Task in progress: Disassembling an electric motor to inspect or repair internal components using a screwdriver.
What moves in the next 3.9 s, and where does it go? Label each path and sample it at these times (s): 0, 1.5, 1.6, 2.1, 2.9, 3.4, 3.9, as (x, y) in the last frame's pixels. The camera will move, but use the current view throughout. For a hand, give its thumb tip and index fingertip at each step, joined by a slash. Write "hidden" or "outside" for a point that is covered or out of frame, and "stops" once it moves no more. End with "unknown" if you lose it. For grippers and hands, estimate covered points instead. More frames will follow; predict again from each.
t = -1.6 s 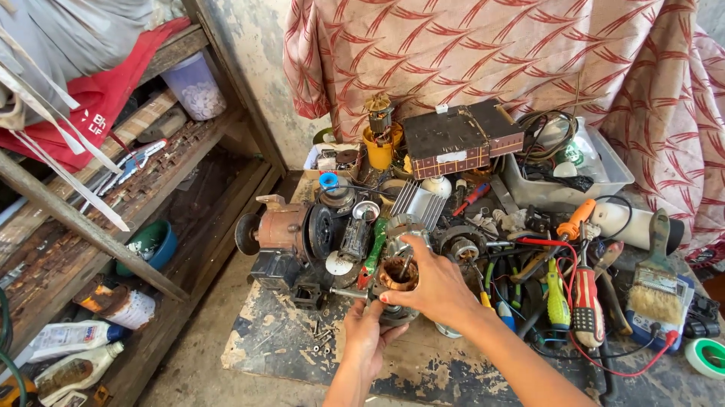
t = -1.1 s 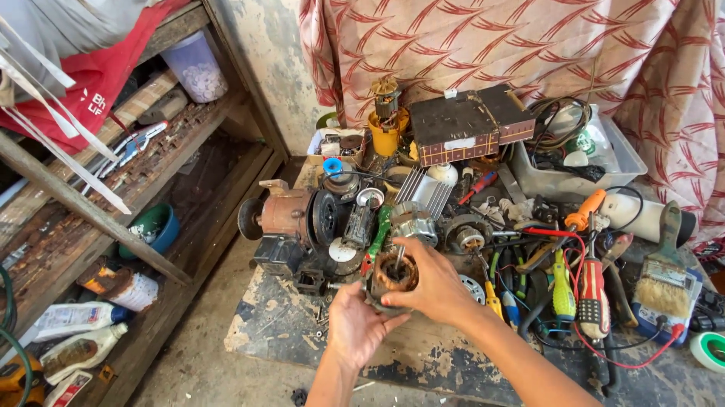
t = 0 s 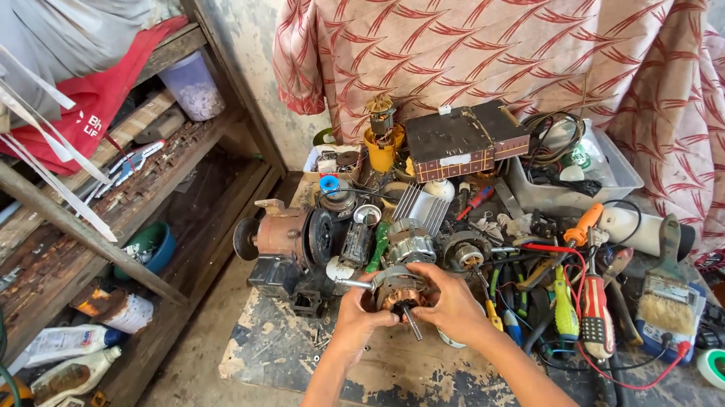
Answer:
motor stator with copper windings and shaft: (399, 293) (404, 291) (407, 286) (408, 278) (410, 277) (411, 285) (412, 283)
perforated silver motor end cap: (452, 336) (452, 336) (452, 336) (452, 336) (458, 335) (467, 335) (459, 339)
left hand: (396, 320)/(387, 276) (401, 317)/(385, 283) (407, 308)/(390, 279) (416, 304)/(397, 278) (419, 305)/(395, 284) (427, 316)/(402, 295) (407, 313)/(399, 288)
right hand: (411, 312)/(404, 267) (412, 268)/(404, 232) (410, 262)/(411, 232) (424, 258)/(415, 230) (447, 337)/(452, 281) (456, 331)/(469, 278) (460, 317)/(465, 296)

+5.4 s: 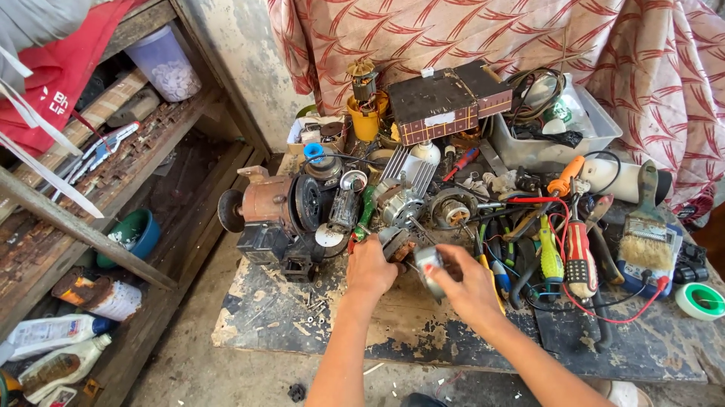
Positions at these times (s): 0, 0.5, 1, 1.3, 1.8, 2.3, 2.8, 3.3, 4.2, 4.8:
perforated silver motor end cap: (432, 272) (436, 274) (450, 252) (432, 236) (431, 236) (445, 253) (448, 248) (465, 219) (427, 234) (424, 228)
right hand: (427, 270)/(436, 253) (435, 273)/(439, 253) (453, 232)/(442, 238) (416, 234)/(418, 221) (418, 234)/(413, 220) (442, 220)/(435, 244) (455, 214)/(440, 239) (488, 197)/(462, 215) (430, 237)/(431, 220) (426, 234)/(430, 214)

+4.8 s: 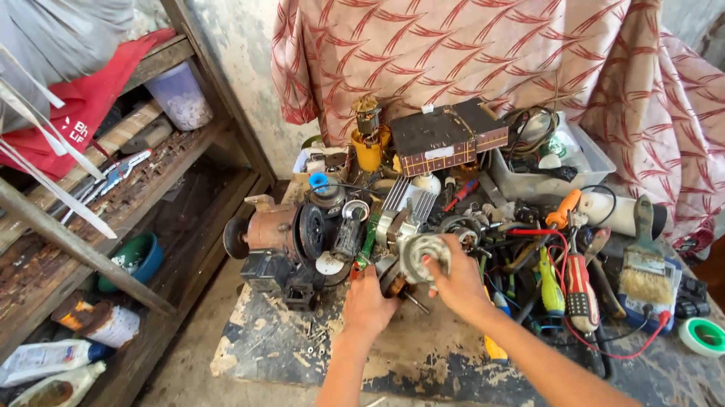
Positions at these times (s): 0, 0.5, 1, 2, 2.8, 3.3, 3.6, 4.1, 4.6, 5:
perforated silver motor end cap: (424, 258) (428, 249) (419, 261) (418, 267) (438, 289) (435, 295) (434, 299) (424, 258) (420, 272) (424, 259)
right hand: (425, 263)/(429, 243) (425, 251)/(427, 247) (421, 264)/(425, 258) (419, 265)/(425, 259) (438, 286)/(443, 284) (438, 292)/(456, 282) (442, 295)/(443, 291) (430, 267)/(442, 257) (430, 281)/(433, 258) (434, 274)/(436, 256)

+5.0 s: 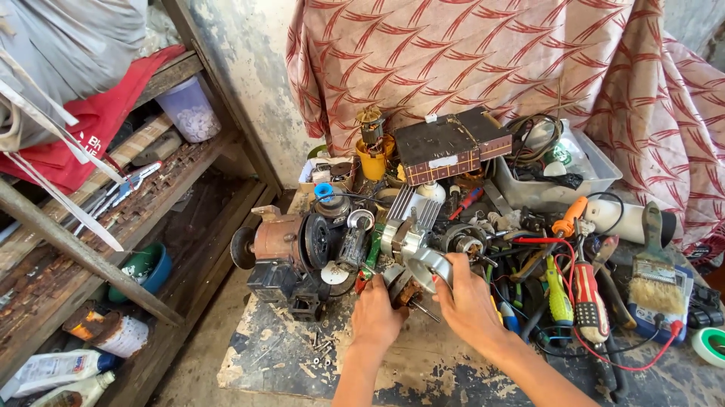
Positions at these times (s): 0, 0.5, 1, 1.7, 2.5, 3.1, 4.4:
perforated silver motor end cap: (429, 269) (420, 280) (422, 267) (415, 263) (423, 269) (418, 274) (452, 286)
right hand: (440, 284)/(441, 266) (434, 290)/(428, 270) (438, 282)/(439, 259) (435, 276)/(429, 253) (433, 283)/(434, 259) (423, 283)/(424, 271) (455, 294)/(462, 274)

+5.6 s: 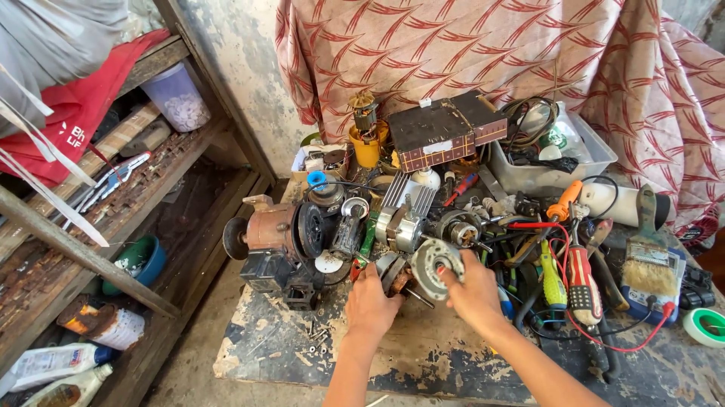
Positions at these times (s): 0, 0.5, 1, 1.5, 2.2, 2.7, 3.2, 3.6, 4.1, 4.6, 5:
perforated silver motor end cap: (437, 269) (435, 253) (422, 271) (423, 266) (418, 270) (435, 271) (430, 267) (427, 269) (418, 284) (427, 271) (427, 274)
left hand: (400, 299)/(372, 270) (400, 302)/(372, 269) (398, 302)/(373, 272) (398, 302)/(372, 272) (399, 302)/(375, 270) (401, 300)/(371, 263) (402, 303)/(378, 274) (401, 301)/(371, 263) (375, 313)/(371, 264) (392, 304)/(371, 263) (397, 303)/(369, 264)
right hand: (443, 277)/(451, 261) (443, 262)/(447, 253) (426, 276)/(428, 265) (429, 270)/(432, 260) (425, 273)/(431, 254) (438, 270)/(447, 260) (439, 273)/(437, 256) (427, 283)/(423, 253) (418, 310)/(406, 272) (427, 292)/(425, 253) (425, 291)/(420, 255)

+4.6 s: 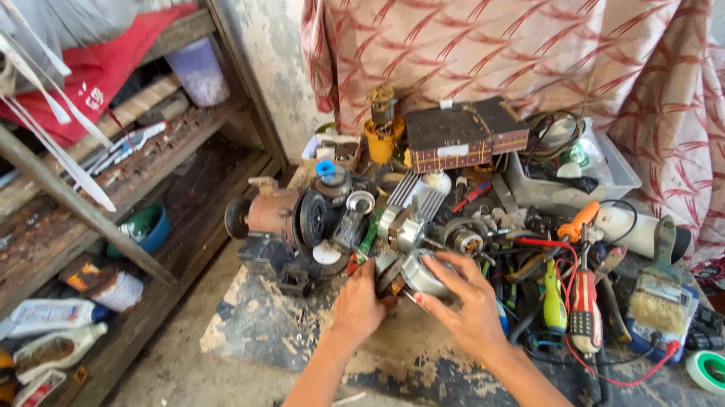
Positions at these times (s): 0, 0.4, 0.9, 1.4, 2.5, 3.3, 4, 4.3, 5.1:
right hand: (423, 296)/(426, 256) (421, 295)/(421, 257) (407, 315)/(410, 253) (408, 311)/(414, 255) (407, 294)/(418, 243) (404, 301)/(410, 249) (405, 303)/(426, 254) (404, 291)/(432, 252) (405, 289)/(436, 250)

